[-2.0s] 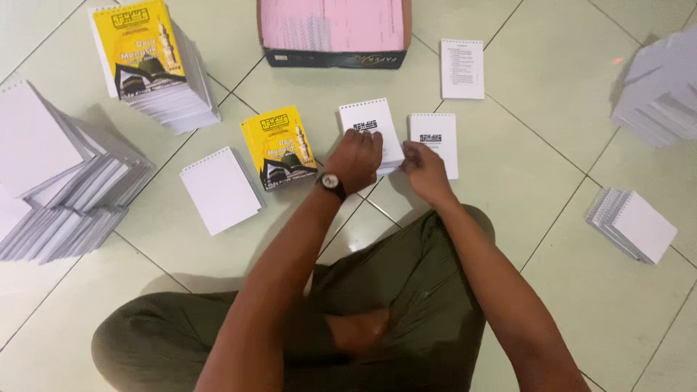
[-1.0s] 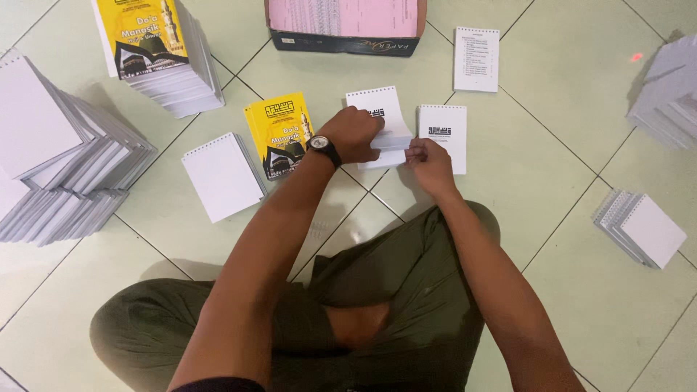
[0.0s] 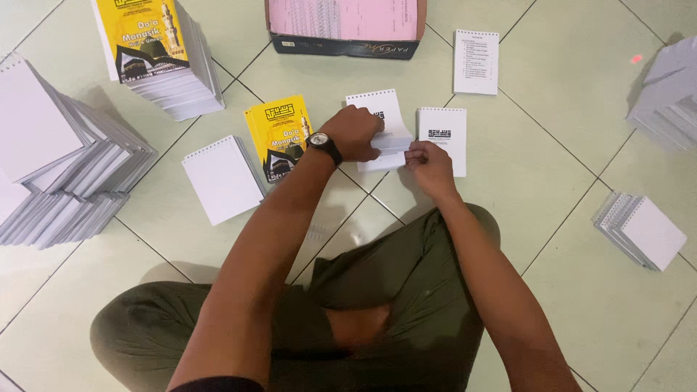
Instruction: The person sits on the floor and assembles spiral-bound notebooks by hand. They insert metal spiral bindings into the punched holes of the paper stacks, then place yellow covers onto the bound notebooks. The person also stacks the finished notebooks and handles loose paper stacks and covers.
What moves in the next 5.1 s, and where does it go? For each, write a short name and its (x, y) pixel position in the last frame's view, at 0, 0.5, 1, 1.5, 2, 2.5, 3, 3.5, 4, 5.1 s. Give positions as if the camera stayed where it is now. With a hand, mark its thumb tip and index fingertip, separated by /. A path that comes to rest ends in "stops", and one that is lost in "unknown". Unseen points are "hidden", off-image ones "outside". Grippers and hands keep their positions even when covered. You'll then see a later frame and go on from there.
white punched page stack with black logo: (377, 126) (378, 125) (378, 126) (377, 126) (377, 126) (378, 124) (380, 125) (389, 113) (386, 128) (475, 128)
white punched page stack with black logo: hidden hidden hidden hidden hidden hidden hidden hidden (380, 103) (384, 132)
left hand: (375, 152)/(374, 133) (376, 150)/(376, 134) (378, 150)/(374, 136) (379, 148)/(374, 135) (378, 147)/(375, 134) (376, 157)/(375, 138) (385, 188)/(391, 173) (353, 124)/(355, 118) (379, 150)/(357, 108) (391, 170)/(391, 134)
right hand: (411, 161)/(409, 148) (413, 160)/(410, 148) (411, 159)/(408, 149) (411, 160)/(409, 148) (410, 158)/(406, 148) (409, 132)/(404, 130) (406, 138)/(402, 133) (418, 138)/(416, 116) (399, 153)/(400, 131) (486, 155)/(491, 140)

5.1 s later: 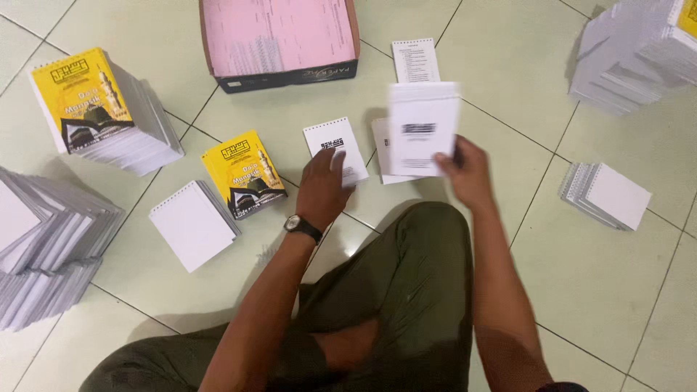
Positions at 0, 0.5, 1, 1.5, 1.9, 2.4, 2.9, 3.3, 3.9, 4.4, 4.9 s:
white punched page stack with black logo: (423, 130) (463, 167) stops
left hand: (350, 185)/(342, 151) (347, 172)/(345, 149) (337, 170)/(333, 157) (334, 166)/(331, 152) (334, 162)/(330, 152) (335, 159)/(333, 147) (336, 158)/(333, 146) (336, 158)/(332, 144) (337, 158)/(333, 145) (337, 159)/(333, 145) (339, 164)/(344, 153)
right hand: (435, 155)/(438, 139) (470, 185)/(485, 181) (368, 183)/(365, 175) (364, 187)/(358, 177) (360, 189)/(352, 180) (360, 189)/(353, 181) (359, 188)/(352, 181) (359, 187)/(353, 181) (360, 189)/(355, 182) (358, 187)/(354, 181) (351, 172)/(359, 173)

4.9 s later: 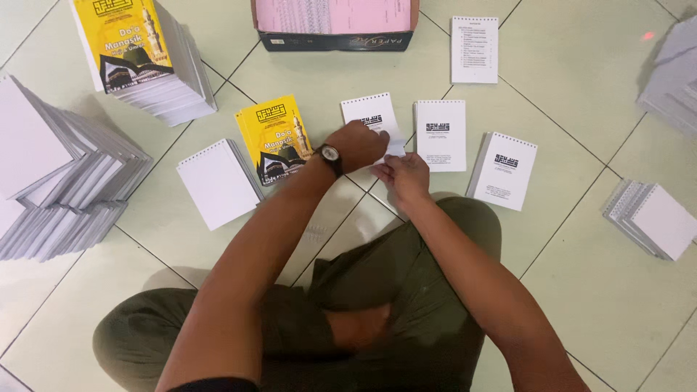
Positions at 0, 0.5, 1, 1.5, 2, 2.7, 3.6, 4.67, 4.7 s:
white punched page stack with black logo: (372, 127) (376, 51) (365, 123) (365, 117) (369, 126) stops
white punched page stack with black logo: hidden (358, 182) (343, 222) stops
left hand: (374, 146)/(381, 135) (368, 75)/(375, 70) (368, 142)/(373, 136) (373, 139)/(369, 126) (372, 132)/(367, 120) stops
right hand: (386, 156)/(394, 158) (383, 187)/(387, 186) (367, 218)/(373, 204) (383, 166)/(383, 152) stops

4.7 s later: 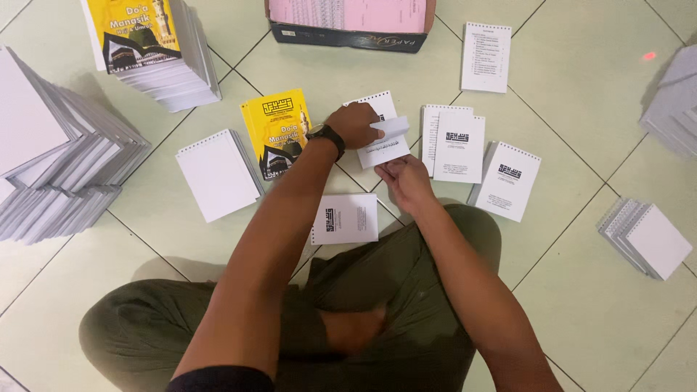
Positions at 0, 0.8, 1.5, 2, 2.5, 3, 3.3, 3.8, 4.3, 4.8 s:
white punched page stack with black logo: (376, 126) (375, 126) (376, 125) (377, 126) (376, 126) (376, 125) (376, 126) (377, 124) (406, 45) (380, 84)
white punched page stack with black logo: hidden hidden hidden hidden hidden hidden hidden hidden (354, 197) (347, 223)
left hand: (384, 133)/(377, 122) (385, 133)/(376, 120) (383, 134)/(376, 124) (386, 134)/(376, 124) (384, 132)/(377, 124) (384, 135)/(375, 126) (383, 133)/(375, 124) (377, 139)/(385, 134) (372, 53)/(381, 56) (364, 100)/(375, 99)
right hand: (390, 168)/(388, 157) (390, 167)/(388, 155) (391, 168)/(390, 157) (392, 167)/(389, 157) (391, 166)/(390, 155) (392, 167)/(389, 156) (390, 165)/(388, 154) (392, 156)/(389, 156) (383, 179)/(372, 180) (358, 193)/(342, 179)

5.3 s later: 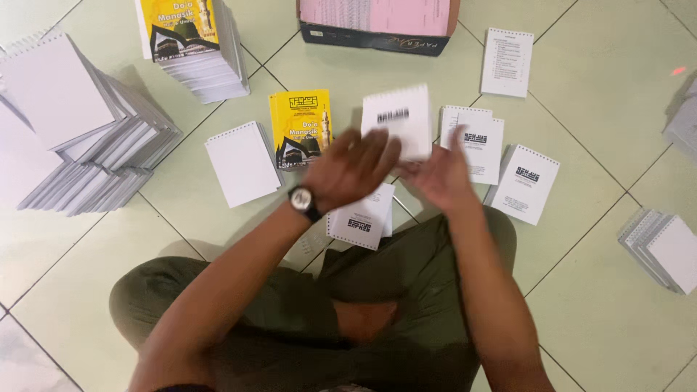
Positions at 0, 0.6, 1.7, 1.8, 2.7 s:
white punched page stack with black logo: (396, 122) (372, 206) (359, 212) (360, 210) (390, 173)
white punched page stack with black logo: (355, 212) (345, 214) (341, 211) (343, 209) (377, 179)
white punched page stack with black logo: (363, 217) (354, 230) (352, 232) (354, 231) (385, 183)
left hand: (387, 155)/(399, 144) (333, 239)/(327, 238) (352, 230)/(346, 230) (353, 226)/(347, 227) (362, 189)/(358, 185)
right hand: (435, 141)/(403, 144) (365, 190)/(348, 174) (357, 205)/(360, 177) (360, 203)/(365, 176) (396, 175)/(425, 161)

